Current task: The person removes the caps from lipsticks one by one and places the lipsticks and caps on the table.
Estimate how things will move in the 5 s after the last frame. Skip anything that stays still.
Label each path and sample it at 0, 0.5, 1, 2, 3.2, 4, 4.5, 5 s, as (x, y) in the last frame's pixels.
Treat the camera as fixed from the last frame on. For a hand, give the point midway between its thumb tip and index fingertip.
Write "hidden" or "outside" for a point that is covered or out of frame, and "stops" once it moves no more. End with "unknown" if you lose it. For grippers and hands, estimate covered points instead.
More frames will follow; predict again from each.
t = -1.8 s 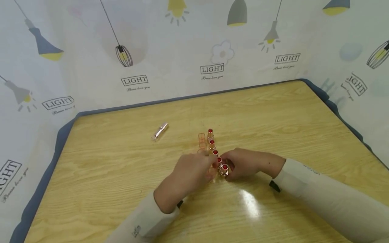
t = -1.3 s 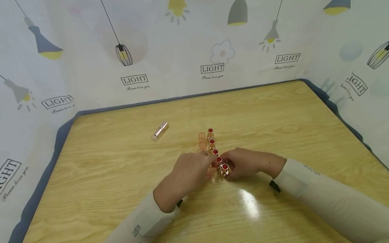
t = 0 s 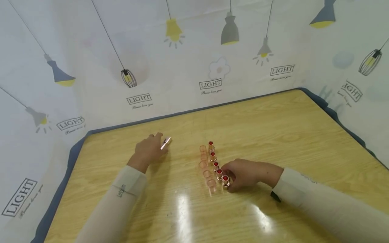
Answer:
red lipstick in metallic tube: (167, 142) (168, 143) (172, 145) (203, 154) (204, 154) stops
clear pink lipstick cap: (162, 147) (164, 147) (167, 149) (194, 157) stops
left hand: (166, 141) (167, 145) (171, 148) (198, 155) (201, 157) stops
right hand: (228, 182) (228, 183) (228, 176) (204, 152) (207, 154) (208, 156) stops

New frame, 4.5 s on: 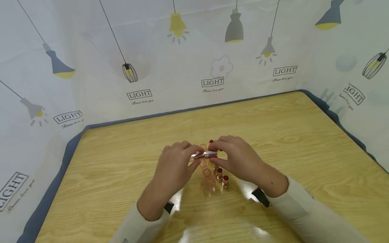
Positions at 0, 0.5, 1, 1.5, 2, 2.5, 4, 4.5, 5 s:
red lipstick in metallic tube: (208, 155) (209, 155) (212, 146) (218, 134) (215, 135) (214, 135) (213, 139) stops
clear pink lipstick cap: (198, 156) (199, 157) (192, 152) (193, 152) (193, 153) (192, 154) (189, 151) (192, 143) (196, 140)
left hand: (202, 156) (201, 157) (196, 152) (196, 152) (196, 153) (196, 153) (192, 151) (195, 142) (198, 140)
right hand: (210, 156) (211, 156) (214, 147) (219, 138) (216, 138) (215, 139) (214, 143) stops

